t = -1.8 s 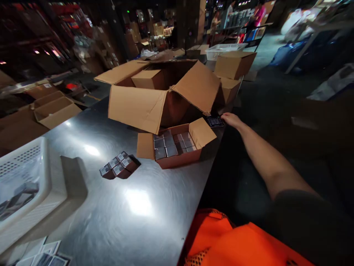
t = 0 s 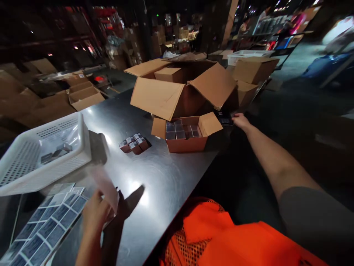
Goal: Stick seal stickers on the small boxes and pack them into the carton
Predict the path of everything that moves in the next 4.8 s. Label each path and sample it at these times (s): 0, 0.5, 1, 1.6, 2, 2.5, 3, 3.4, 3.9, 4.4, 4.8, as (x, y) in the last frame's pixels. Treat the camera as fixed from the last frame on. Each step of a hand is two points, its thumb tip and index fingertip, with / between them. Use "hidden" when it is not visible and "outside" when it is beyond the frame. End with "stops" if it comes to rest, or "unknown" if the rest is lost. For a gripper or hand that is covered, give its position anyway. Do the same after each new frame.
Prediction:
white sticker backing sheet: hidden (140, 187) (138, 194) (138, 196) (152, 214) (139, 237) (147, 228) (146, 228) (145, 229) (127, 196) (124, 198)
small dark box: (134, 147) (134, 147) (134, 147) (135, 151) (135, 153) (125, 176) (133, 175) (132, 175) (133, 176) (101, 178) (107, 178)
square seal sticker: hidden hidden (114, 191) (114, 177) (115, 166) (116, 151) (122, 172) (126, 175) (129, 176) hidden hidden
right hand: (232, 107)/(236, 105) (120, 220)/(103, 200) (110, 192)/(110, 189) (118, 163)/(115, 160) (139, 153)/(124, 142) (126, 168)/(116, 160) (123, 168)/(124, 159) (123, 173)/(129, 154) (122, 173)/(129, 155) (121, 208)/(120, 189) (121, 198)/(122, 200)

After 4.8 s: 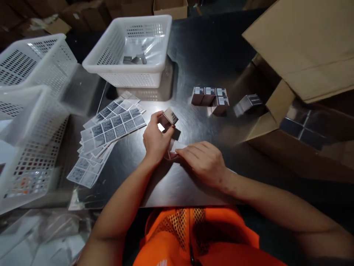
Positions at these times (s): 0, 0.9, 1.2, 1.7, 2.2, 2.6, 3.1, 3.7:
white sticker backing sheet: (179, 151) (183, 210) (181, 210) (181, 211) (183, 210) (183, 209) (182, 209) (186, 215)
small dark box: (169, 119) (197, 140) (196, 141) (195, 141) (196, 141) (196, 141) (196, 142) (201, 150)
square seal sticker: (173, 155) (208, 140) (207, 141) (208, 144) (204, 144) (204, 143) (204, 143) (202, 153)
left hand: (170, 127)/(163, 113) (199, 155)/(190, 128) (199, 154)/(190, 129) (196, 154)/(188, 129) (198, 156)/(190, 129) (197, 155)/(190, 129) (196, 156)/(189, 130) (194, 163)/(195, 137)
right hand: (181, 154)/(178, 154) (213, 140)/(219, 116) (215, 140)/(218, 118) (215, 142)/(219, 119) (211, 143)/(219, 120) (210, 143)/(218, 121) (209, 143)/(219, 121) (200, 156)/(204, 125)

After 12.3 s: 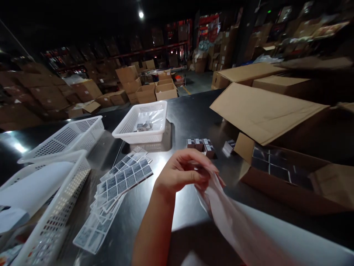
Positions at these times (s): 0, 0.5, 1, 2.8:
white sticker backing sheet: (238, 225) (248, 229) outside (215, 184)
left hand: (208, 177)/(210, 170) (219, 181)/(219, 173) (227, 187)/(232, 185) (198, 174)/(191, 161)

